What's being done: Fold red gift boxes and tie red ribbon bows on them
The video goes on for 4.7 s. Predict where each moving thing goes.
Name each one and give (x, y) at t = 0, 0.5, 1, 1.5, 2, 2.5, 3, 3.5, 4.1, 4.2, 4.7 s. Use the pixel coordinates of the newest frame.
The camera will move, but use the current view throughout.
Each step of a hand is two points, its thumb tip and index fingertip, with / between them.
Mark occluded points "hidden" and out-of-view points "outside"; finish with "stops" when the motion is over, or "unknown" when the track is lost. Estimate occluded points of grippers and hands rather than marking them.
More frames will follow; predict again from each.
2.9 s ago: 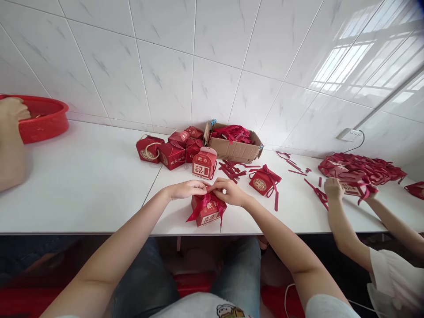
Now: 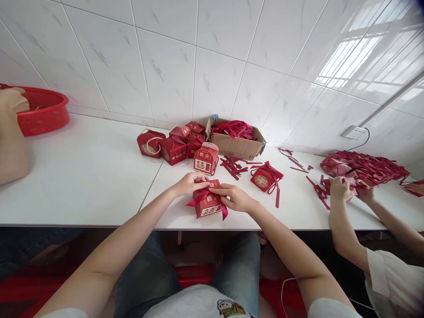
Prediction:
left hand: (211, 184)/(201, 186) (208, 184)/(200, 189) (205, 186)/(198, 187) (210, 186)/(205, 191) (206, 183)/(202, 190) (209, 186)/(196, 187) (208, 187)/(196, 189) (208, 187)/(195, 189) (203, 174)/(199, 187) (203, 175)/(200, 187) (201, 181)/(203, 188)
right hand: (222, 196)/(208, 192) (222, 197)/(210, 191) (219, 191)/(214, 189) (216, 192)/(212, 189) (220, 194)/(208, 192) (221, 197)/(207, 196) (219, 197)/(206, 197) (220, 198)/(208, 197) (221, 183)/(215, 177) (222, 181)/(217, 177) (226, 178)/(224, 168)

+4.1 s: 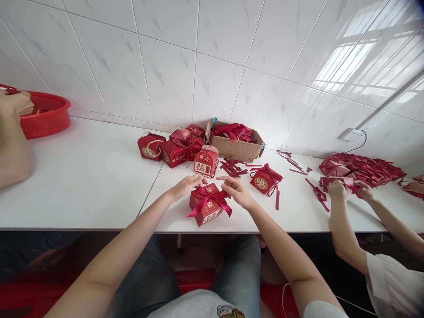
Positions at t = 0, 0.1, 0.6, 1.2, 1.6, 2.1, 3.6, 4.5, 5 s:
left hand: (203, 177)/(199, 189) (203, 178)/(200, 189) (201, 183)/(203, 190) (186, 204)/(186, 193) (189, 205)/(188, 193) (202, 198)/(205, 192) (207, 195)/(198, 204) (207, 197)/(195, 201) (207, 198)/(193, 200)
right hand: (221, 185)/(215, 180) (222, 184)/(217, 179) (226, 180)/(224, 171) (247, 210)/(248, 204) (227, 218)/(230, 203) (243, 211)/(242, 198) (211, 200)/(217, 189) stops

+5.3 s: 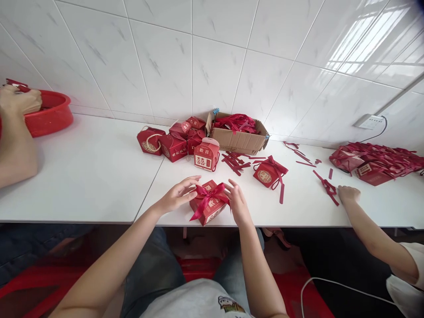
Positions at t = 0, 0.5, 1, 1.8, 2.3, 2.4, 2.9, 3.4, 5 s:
red gift box with ribbon bow: (208, 203) (209, 201) (216, 198) (248, 175) (261, 165) (265, 162) (267, 160) (271, 154) (272, 152)
red gift box with cord handle: (207, 155) (207, 155) (207, 155) (207, 155) (207, 155) (207, 155) (204, 156) (207, 157) (212, 170)
left hand: (198, 193)/(202, 189) (198, 209)/(195, 191) (202, 207)/(204, 196) (202, 209)/(203, 199) (202, 210)/(205, 202) (202, 209)/(205, 202) (209, 179)/(192, 163) (211, 168)/(194, 151) unknown
right hand: (234, 186)/(228, 180) (212, 229)/(235, 204) (218, 218)/(247, 190) unknown

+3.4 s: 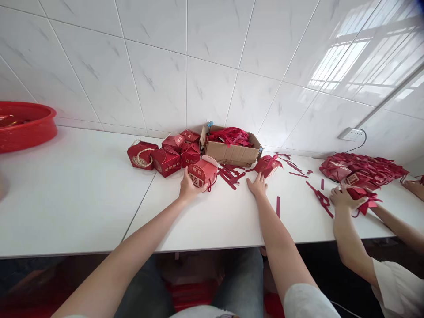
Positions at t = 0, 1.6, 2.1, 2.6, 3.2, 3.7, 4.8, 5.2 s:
red gift box with cord handle: (203, 172) (208, 185) (208, 185) (208, 185) (208, 185) (199, 196) (203, 201) (203, 203)
red satin ribbon: hidden (235, 159) (235, 159) (236, 161) (296, 208) (242, 216) (218, 225) (218, 226)
right hand: (248, 179)/(259, 173) (243, 180)/(239, 180) (242, 181)/(238, 180) (243, 180)/(240, 178) (367, 210)/(379, 214) (242, 201)/(252, 196) (215, 211)/(225, 207) (215, 215)/(225, 212)

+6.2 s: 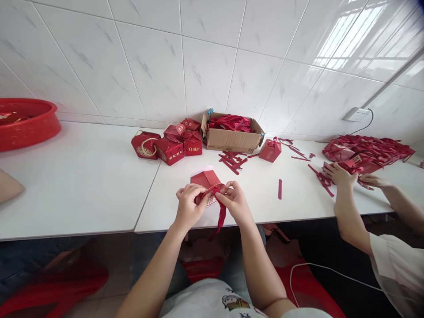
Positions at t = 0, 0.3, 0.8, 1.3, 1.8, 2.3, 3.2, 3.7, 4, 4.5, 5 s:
red gift box with cord handle: (207, 185) (208, 189) (208, 198) (209, 200) (216, 205) (216, 206) (214, 203) (209, 193) (209, 190) (207, 188) (207, 183)
red satin ribbon: (222, 206) (221, 210) (221, 213) (226, 215) (231, 219) (228, 221) (219, 210) (211, 178) (215, 187) (212, 188) (209, 183)
left hand: (208, 194)/(208, 195) (208, 196)/(208, 198) (211, 201)/(210, 202) (212, 194)/(213, 203) (220, 191)/(220, 194) (222, 192)/(220, 193) (221, 176)/(219, 180) (208, 112)/(206, 119) (218, 141)/(215, 146) (215, 177)/(211, 165) (202, 165)/(199, 162)
right hand: (217, 193)/(227, 190) (217, 195)/(227, 193) (220, 197)/(229, 196) (224, 200)/(231, 197) (226, 197)/(232, 194) (224, 201)/(231, 198) (227, 195)/(224, 191) (223, 192)/(222, 192) (223, 158)/(225, 148) (226, 144)/(228, 145) (211, 161)/(213, 161)

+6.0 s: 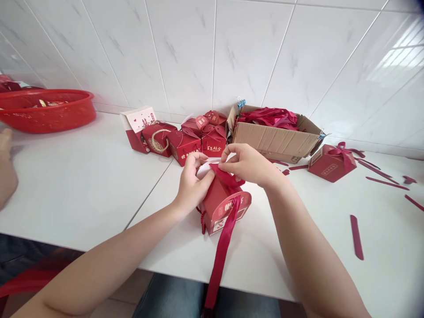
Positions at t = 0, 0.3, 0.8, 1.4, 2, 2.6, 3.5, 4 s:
red gift box with cord handle: (224, 200) (224, 200) (224, 200) (226, 202) (228, 200) (228, 200) (255, 210) (239, 205)
red satin ribbon: (236, 205) (236, 205) (238, 203) (237, 191) (241, 179) (253, 176) (294, 190) (272, 185)
left hand: (217, 169)/(208, 161) (215, 170)/(216, 160) (203, 176)/(214, 141) (222, 179)/(222, 165) (198, 176)/(191, 187) (200, 229)/(208, 237) (256, 84)/(247, 102) (268, 53)/(247, 53)
right hand: (221, 168)/(225, 165) (218, 165)/(222, 163) (214, 160)/(220, 164) (287, 97)/(266, 106) (337, 81)/(305, 99) (366, 67)/(317, 94) (376, 64)/(334, 103) (336, 81)/(310, 88)

